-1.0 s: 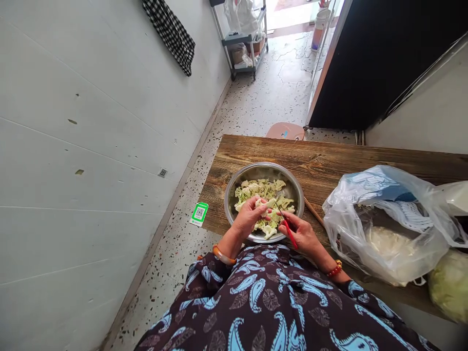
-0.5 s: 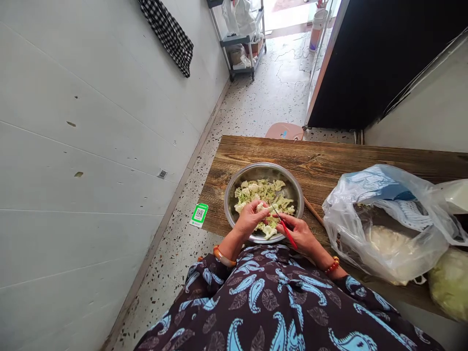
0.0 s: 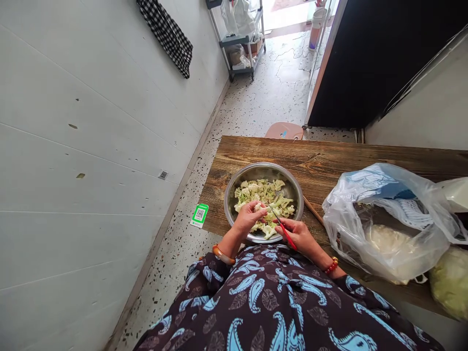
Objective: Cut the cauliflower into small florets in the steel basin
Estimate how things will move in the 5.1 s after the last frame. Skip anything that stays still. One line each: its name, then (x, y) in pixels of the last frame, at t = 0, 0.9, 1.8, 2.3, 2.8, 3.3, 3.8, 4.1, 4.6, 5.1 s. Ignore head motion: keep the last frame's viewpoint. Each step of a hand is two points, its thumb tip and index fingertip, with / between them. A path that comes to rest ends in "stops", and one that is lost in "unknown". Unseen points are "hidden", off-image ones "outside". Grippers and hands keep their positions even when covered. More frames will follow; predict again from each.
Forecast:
red-handled knife: (283, 228) (288, 228) (292, 233) (293, 233) (291, 232) stops
left hand: (270, 210)/(266, 210) (273, 214)/(272, 199) (266, 206)/(266, 196) (267, 209)/(267, 197) stops
right hand: (274, 229)/(271, 226) (277, 224)/(272, 217) (285, 236)/(276, 230) (283, 234)/(275, 230) (282, 234)/(275, 231) (281, 233)/(275, 230) (281, 231)/(274, 232) (281, 231)/(274, 232) (279, 237)/(274, 234) (278, 232)/(272, 231)

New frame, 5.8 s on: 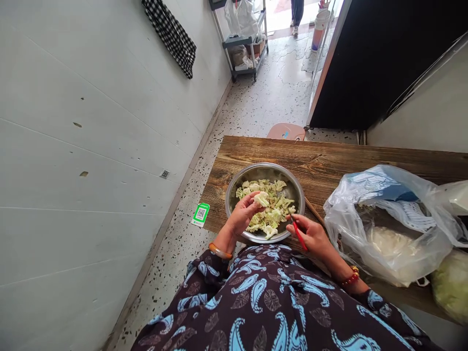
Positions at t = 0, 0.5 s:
red-handled knife: (297, 229) (285, 205)
cauliflower piece: (262, 199) (273, 207)
left hand: (262, 203)/(263, 194) (276, 210)/(278, 207)
right hand: (286, 228)/(285, 220) (277, 210)/(280, 196)

